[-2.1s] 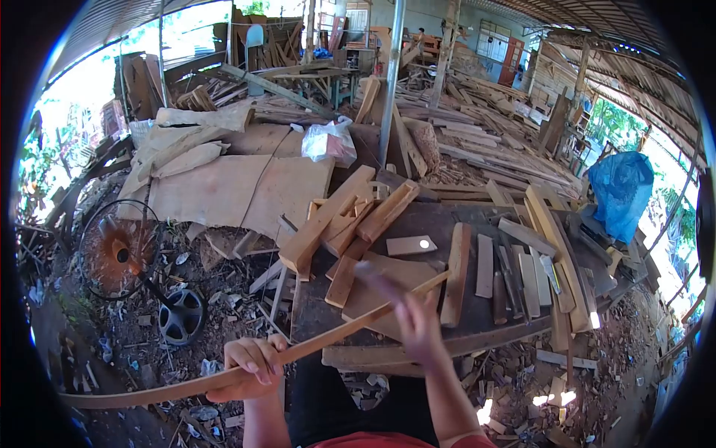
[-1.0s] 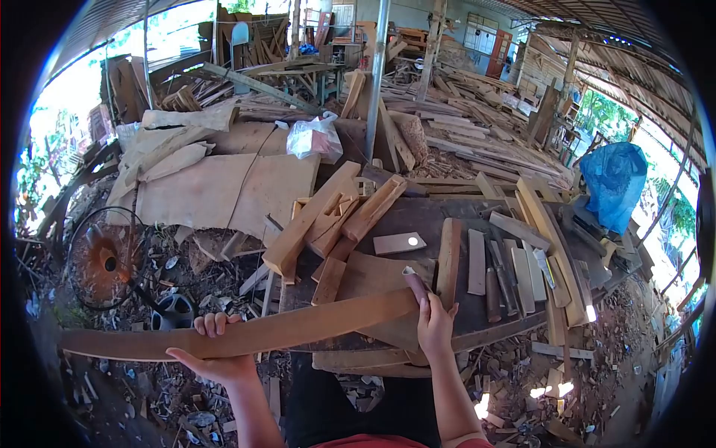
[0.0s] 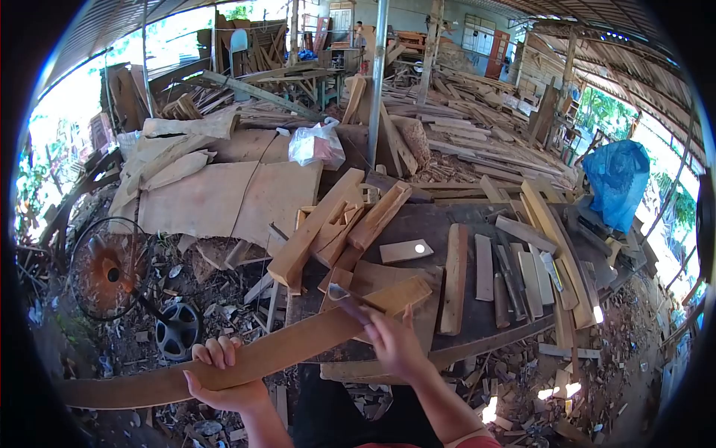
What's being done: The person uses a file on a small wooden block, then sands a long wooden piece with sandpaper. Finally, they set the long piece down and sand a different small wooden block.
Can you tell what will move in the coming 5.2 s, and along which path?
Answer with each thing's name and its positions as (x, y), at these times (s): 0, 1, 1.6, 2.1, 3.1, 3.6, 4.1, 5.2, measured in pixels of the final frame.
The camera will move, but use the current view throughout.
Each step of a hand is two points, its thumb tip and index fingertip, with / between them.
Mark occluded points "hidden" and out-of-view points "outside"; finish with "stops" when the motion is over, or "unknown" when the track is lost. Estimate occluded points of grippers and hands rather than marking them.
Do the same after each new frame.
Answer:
long curved wooden slat: (260, 357) (255, 359) (257, 351) (271, 358) (256, 342) (255, 347) (272, 350) (287, 361)
folded dark sandpaper: (350, 306) (413, 256) (421, 270) (384, 294) (431, 287) (403, 272) (424, 257) (389, 294)
left hand: (184, 371)/(208, 364) (184, 395)/(204, 350) (171, 378)/(200, 351) (174, 388)/(205, 358) (171, 359)/(197, 334) (183, 353)/(210, 349) (195, 366)/(214, 362) (197, 402)/(226, 378)
right hand: (368, 326)/(369, 318) (419, 273)/(422, 263) (426, 288)/(426, 282) (406, 318)/(404, 312) (433, 305)/(439, 295) (407, 289)/(410, 286) (431, 271)/(429, 264) (409, 311)/(408, 298)

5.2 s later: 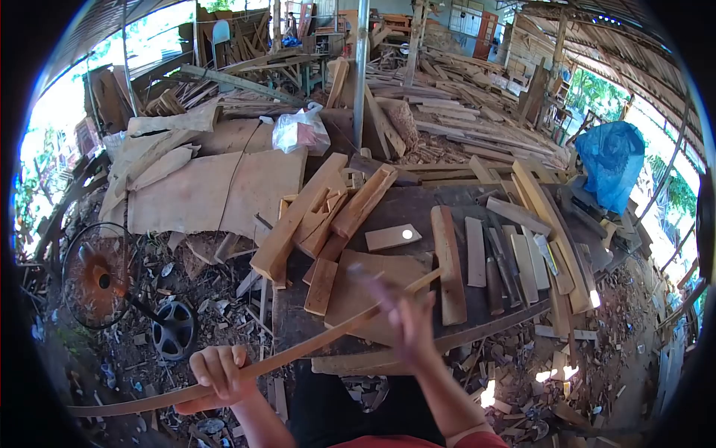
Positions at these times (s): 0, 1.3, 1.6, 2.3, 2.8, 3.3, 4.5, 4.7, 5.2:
long curved wooden slat: (266, 365) (267, 363) (253, 368) (249, 350) (261, 354) (248, 358) (245, 363) (251, 360) (250, 358)
folded dark sandpaper: (373, 287) (337, 302) (405, 266) (360, 256) (389, 243) (376, 254) (392, 249) (314, 309) (291, 343)
left hand: (181, 411)/(206, 386) (220, 381)/(221, 360) (202, 401)/(213, 362) (218, 359)/(217, 347) (226, 369)/(218, 355) (220, 358)/(215, 351) (231, 361)/(217, 349) stops
right hand: (395, 305)/(394, 290) (354, 331)/(353, 317) (412, 283)/(415, 278) (372, 280)/(373, 276) (387, 258)/(390, 261) (383, 271)/(384, 270) (396, 269)/(396, 268) (332, 329)/(333, 322) (328, 342)/(323, 330)

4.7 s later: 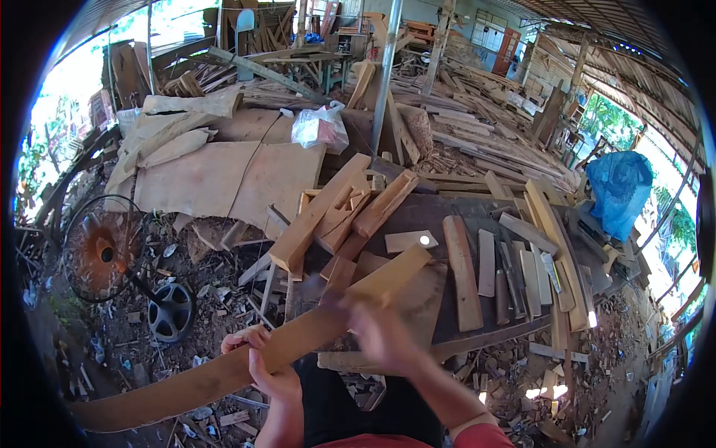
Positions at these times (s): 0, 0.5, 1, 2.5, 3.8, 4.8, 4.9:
long curved wooden slat: (274, 349) (272, 347) (275, 343) (268, 338) (273, 330) (257, 335) (256, 340)
folded dark sandpaper: (339, 302) (313, 335) (327, 318) (359, 250) (285, 324) (336, 269) (299, 309)
left hand: (252, 350)/(239, 337) (250, 346)/(238, 333) (247, 344)/(233, 331) (220, 376)/(208, 348) (201, 355)/(208, 338) stops
right hand: (356, 323)/(357, 317) (352, 336)/(347, 324) (349, 326)/(344, 312) (367, 279)/(366, 270) (309, 343)/(300, 327) (352, 296)/(351, 280) (318, 329)/(310, 308)

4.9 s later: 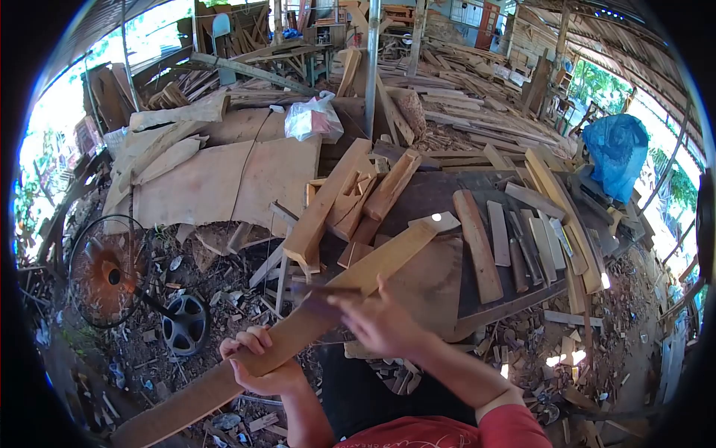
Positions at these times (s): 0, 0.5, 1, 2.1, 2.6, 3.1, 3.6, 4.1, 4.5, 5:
long curved wooden slat: (288, 338) (285, 336) (311, 321) (303, 336) (302, 330) (300, 330) (299, 330) (306, 339) (326, 325) (339, 314)
folded dark sandpaper: (327, 300) (381, 238) (424, 213) (391, 232) (401, 226) (404, 221) (424, 223) (341, 284) (370, 260) (380, 263)
left hand: (233, 361)/(238, 346) (230, 361)/(231, 341) (234, 366)/(237, 345) (246, 371)/(246, 349) (249, 360)/(252, 340) (247, 358)/(252, 339) (247, 359)/(251, 340) (264, 358)/(275, 336) (331, 340)/(310, 300) (236, 399)/(259, 368)
right hand: (348, 317)/(338, 297) (396, 261)/(396, 253) (432, 227)/(432, 229) (403, 258)/(402, 254) (413, 245)/(414, 247) (414, 240)/(415, 242) (435, 235)/(434, 231) (368, 308)/(341, 291) (386, 288)/(369, 264) (391, 288)/(382, 267)

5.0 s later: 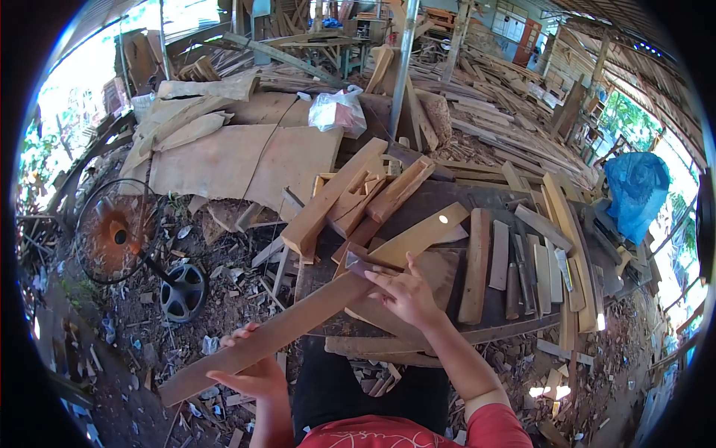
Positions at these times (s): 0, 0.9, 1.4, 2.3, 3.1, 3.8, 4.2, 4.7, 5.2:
folded dark sandpaper: (367, 267) (307, 325) (372, 244) (413, 242) (337, 301) (430, 233) (401, 240) (413, 244) (447, 225)
left hand: (205, 369)/(232, 345) (206, 344)/(215, 337) (236, 339)/(240, 333) (226, 351)/(232, 342) (227, 347)/(235, 339) (228, 342)/(234, 335) (232, 345)/(236, 339) (232, 365)/(238, 338) (247, 360)/(233, 317)
right hand: (374, 293)/(368, 271) (325, 345)/(310, 319) (376, 267)/(373, 253) (420, 265)/(421, 258) (352, 322)/(347, 308) (436, 247)/(435, 246) (413, 263)/(415, 254) (421, 268)/(423, 256) (450, 244)/(447, 235)

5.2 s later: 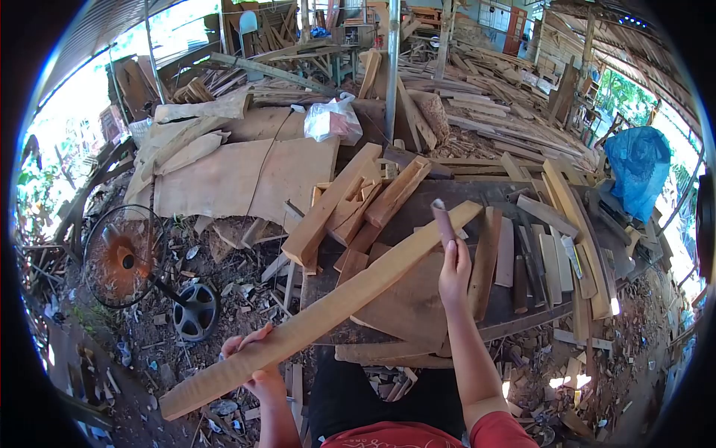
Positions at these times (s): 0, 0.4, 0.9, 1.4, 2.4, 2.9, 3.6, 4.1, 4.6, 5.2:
long curved wooden slat: (327, 311) (320, 316) (320, 315) (313, 324) (313, 316) (320, 315) (326, 314) (316, 302) (337, 283) (358, 288)
folded dark sandpaper: (444, 224) (424, 212) (311, 302) (351, 294) (305, 330) (297, 334) (403, 243) (349, 268) (356, 249) (324, 308)
left hand: (250, 372)/(235, 331) (225, 386)/(219, 337) (229, 367)/(237, 355) (219, 373)/(227, 361) (219, 366)/(226, 354) (225, 366)/(232, 352) (246, 355)/(250, 340) (252, 325)/(246, 308) (246, 335)/(260, 302) (231, 337)/(248, 358)
right hand: (449, 243)/(446, 234) (430, 231)/(428, 218) (320, 327)/(316, 309) (355, 312)/(347, 293) (334, 335)/(328, 318) (330, 336)/(322, 320) (414, 269)/(416, 259) (366, 288)/(364, 253) (380, 267)/(360, 254) (344, 331)/(328, 308)

